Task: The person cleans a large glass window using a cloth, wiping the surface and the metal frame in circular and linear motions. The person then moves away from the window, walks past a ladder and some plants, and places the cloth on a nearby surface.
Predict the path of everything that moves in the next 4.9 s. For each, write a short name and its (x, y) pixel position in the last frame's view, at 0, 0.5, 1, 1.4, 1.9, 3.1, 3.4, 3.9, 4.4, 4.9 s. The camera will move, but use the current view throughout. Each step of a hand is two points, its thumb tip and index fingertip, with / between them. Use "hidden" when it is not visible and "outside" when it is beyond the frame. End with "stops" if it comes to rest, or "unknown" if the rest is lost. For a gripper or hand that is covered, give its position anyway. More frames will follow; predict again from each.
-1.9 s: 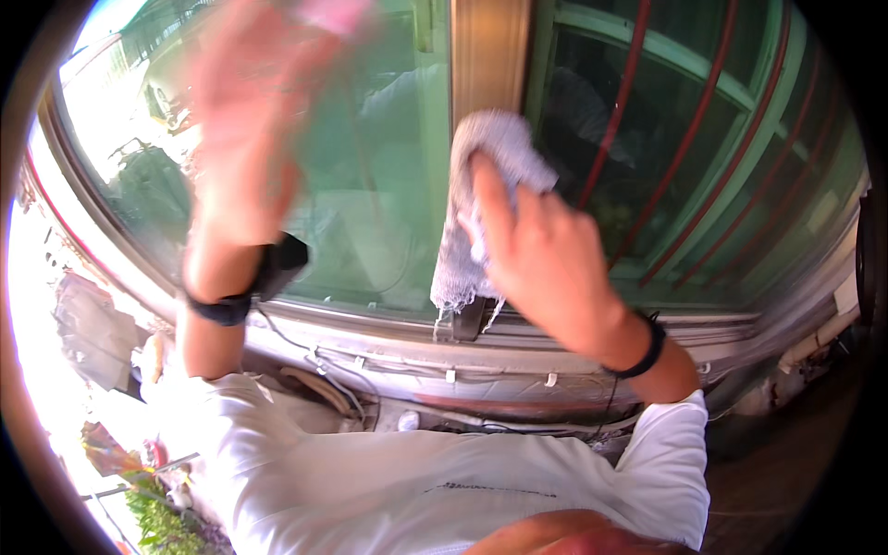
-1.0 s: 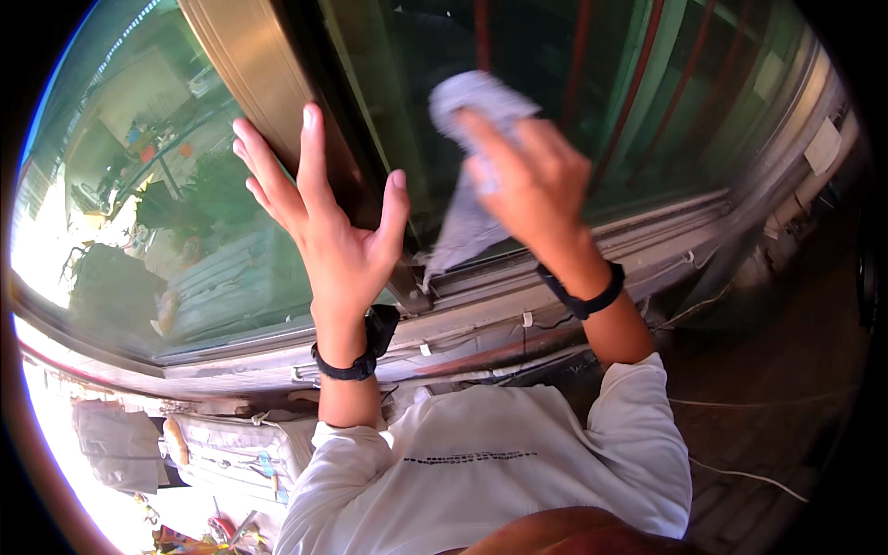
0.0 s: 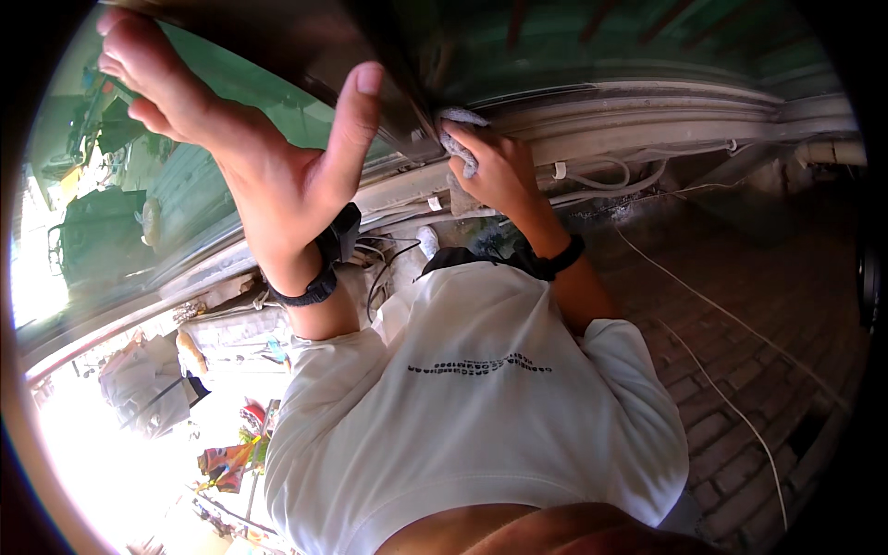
light gray cleaning cloth: (461, 143) (609, 136) (594, 119) (569, 106) (659, 113) (673, 109) (710, 108) (685, 102) (723, 115) (746, 115)
left hand: (376, 66)/(116, 47) (400, 49)/outside (400, 59)/outside (430, 49)/(179, 8) (426, 22)/(185, 8) (384, 10)/(170, 23) (389, 2)/(175, 21) outside/(180, 10) (333, 5)/(164, 47) (286, 31)/(141, 102)
right hand: (458, 158)/(445, 124) (617, 124)/(626, 102) (602, 112)/(610, 99) (561, 119)/(566, 92) (668, 93)/(677, 87) (693, 88)/(701, 85) (726, 96)/(736, 90) (690, 93)/(695, 85) (739, 102)/(745, 93) (761, 102)/(768, 98)

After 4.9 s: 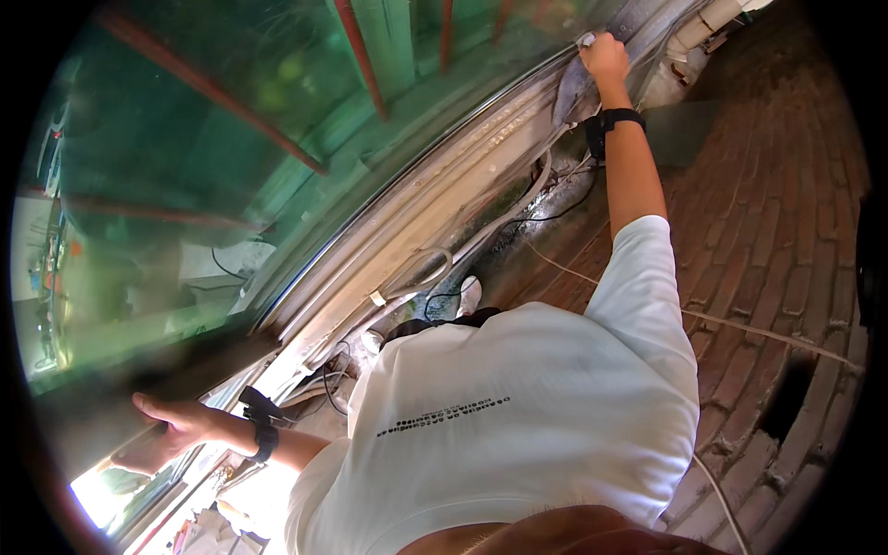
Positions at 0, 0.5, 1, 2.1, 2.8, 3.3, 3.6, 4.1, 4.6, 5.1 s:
light gray cleaning cloth: (574, 75) (594, 69) (592, 77) (583, 67) (463, 108) (496, 80) (316, 130) (569, 1) (328, 51) hidden
left hand: (134, 383)/(115, 449) (131, 390)/(113, 452) (133, 388)/(117, 439) (131, 380)/(116, 445) (131, 374)/(111, 445) (130, 371)/(110, 441) (131, 381)/(112, 441) (138, 392)/(119, 442) (149, 391)/(119, 436) (156, 385)/(125, 429)
right hand: (583, 49)/(591, 36) (601, 38)/(607, 28) (588, 45)/(590, 35) (587, 39)/(592, 31) (459, 111)/(480, 67) (501, 61)/(542, 39) (305, 189)/(288, 125) outside (335, 117)/(303, 69) unknown

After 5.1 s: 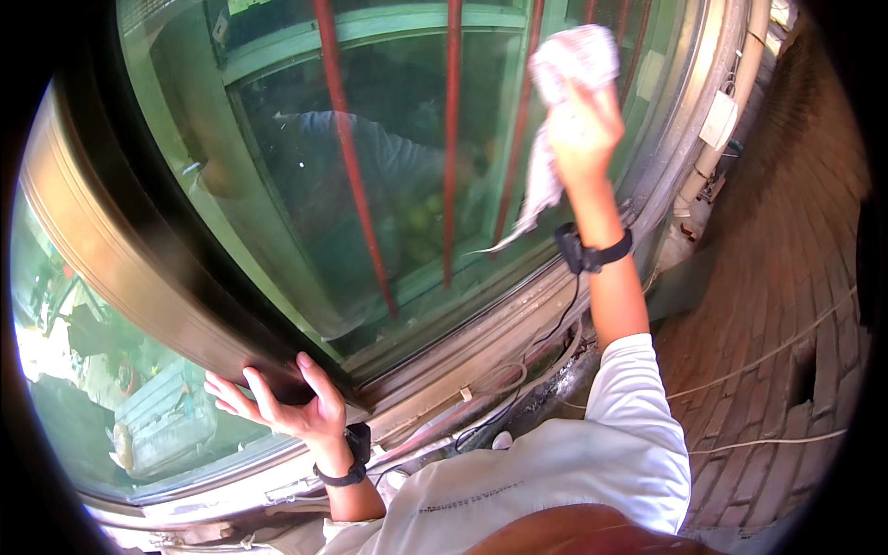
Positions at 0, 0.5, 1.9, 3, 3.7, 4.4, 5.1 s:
light gray cleaning cloth: (566, 86) (625, 191) (661, 40) outside (547, 12) (501, 68) (391, 167)
left hand: (296, 357)/(239, 366) (303, 352)/(252, 355) (314, 358)/(274, 353) (311, 364)/(263, 359) (309, 362)/(269, 358) (311, 357)/(270, 351) (304, 374)/(269, 353)
right hand: (556, 104)/(556, 73) (630, 173)/(642, 158) (673, 20)/(674, 8) (639, 7)/outside (617, 0)/outside outside (400, 129)/(413, 97)

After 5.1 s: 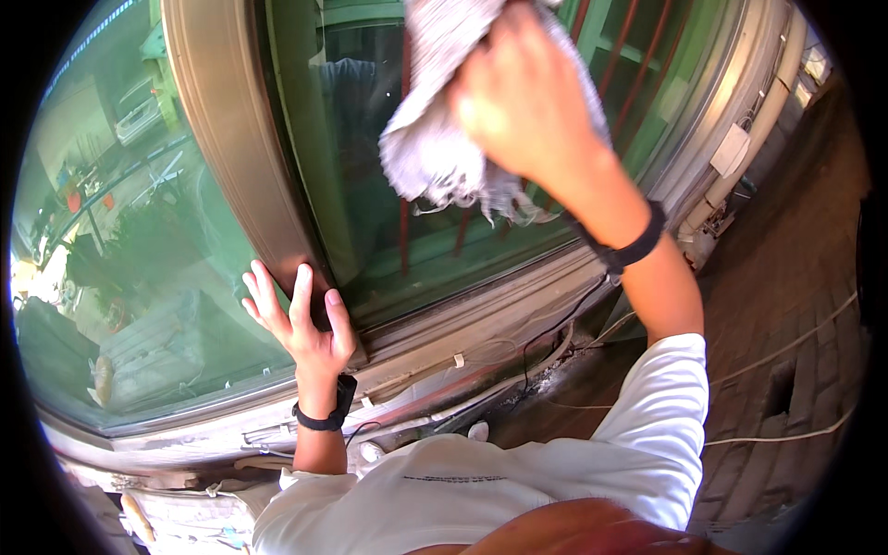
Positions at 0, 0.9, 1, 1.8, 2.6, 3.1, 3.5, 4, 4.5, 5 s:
light gray cleaning cloth: (451, 118) (621, 76) (479, 113) (425, 220) (470, 314) (436, 340) (401, 358) (513, 321) (471, 330) (545, 286)
left hand: (325, 294)/(301, 265) (338, 307)/(318, 274) (336, 307)/(310, 276) (327, 336)/(317, 305) (328, 331)/(309, 300) (339, 329)/(305, 297) (340, 328)/(300, 297) (338, 326)/(299, 301) (336, 307)/(282, 296) (334, 283)/(268, 282)
right hand: (465, 90)/(479, 69) (589, 87)/(590, 73) (456, 158)/(442, 140) (407, 240)/(394, 231) (464, 311)/(458, 306) (427, 326)/(432, 322) (398, 340)/(400, 338) (513, 284)/(514, 280) (482, 286)/(476, 286) (569, 247)/(565, 250)

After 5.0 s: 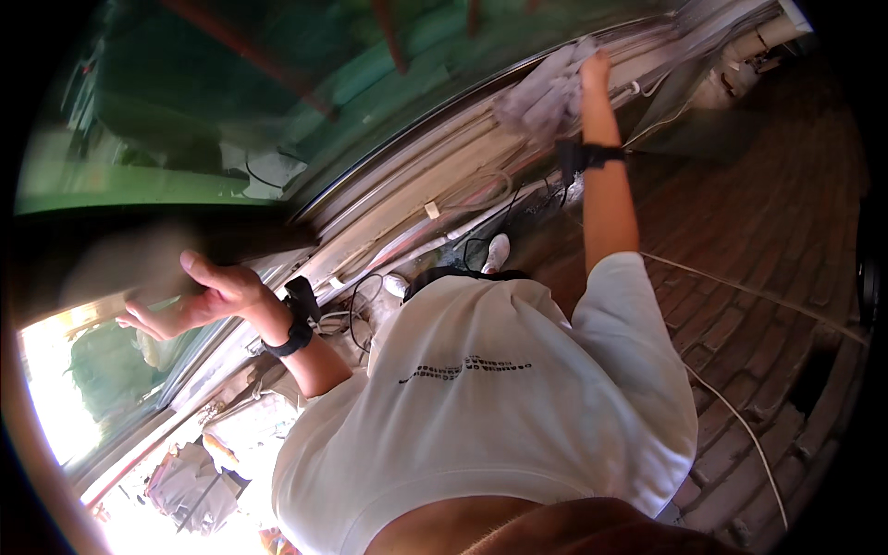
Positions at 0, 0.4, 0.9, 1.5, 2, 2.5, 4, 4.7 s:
light gray cleaning cloth: (548, 92) (509, 112) (585, 62) (610, 57) (625, 40) outside hidden hidden
left hand: (181, 247)/(127, 299) (178, 252)/(127, 311) (175, 262)/(129, 318) (170, 268)/(132, 322) (167, 266)/(131, 322) (169, 265)/(131, 317) (314, 100)/(256, 81) unknown
right hand: (577, 43)/(571, 46) (541, 55)/(533, 53) (626, 23)/(618, 23) (629, 30)/(623, 33) (654, 14)/(649, 18) outside unknown

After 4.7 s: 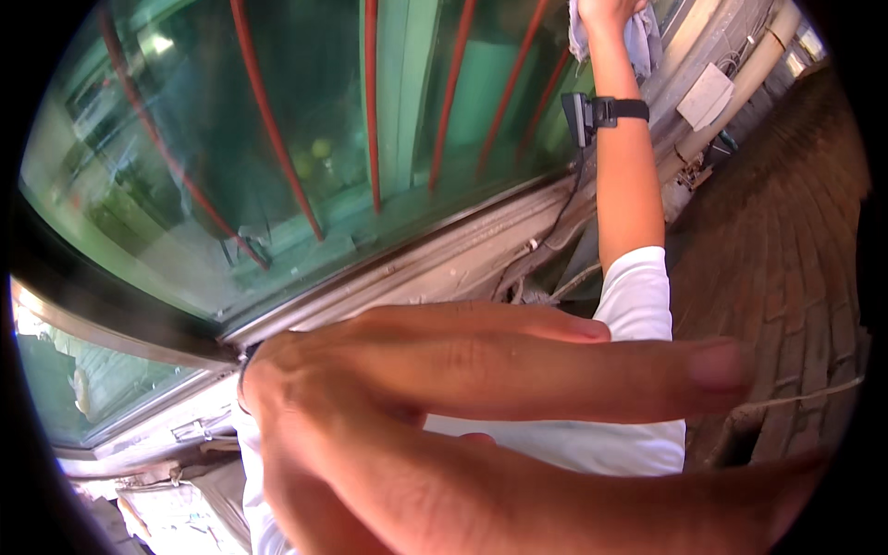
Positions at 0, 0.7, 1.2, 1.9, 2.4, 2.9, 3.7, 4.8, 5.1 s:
light gray cleaning cloth: (617, 31) (611, 35) outside outside outside hidden hidden hidden hidden
left hand: (486, 526)/outside (357, 493)/(347, 540) unknown

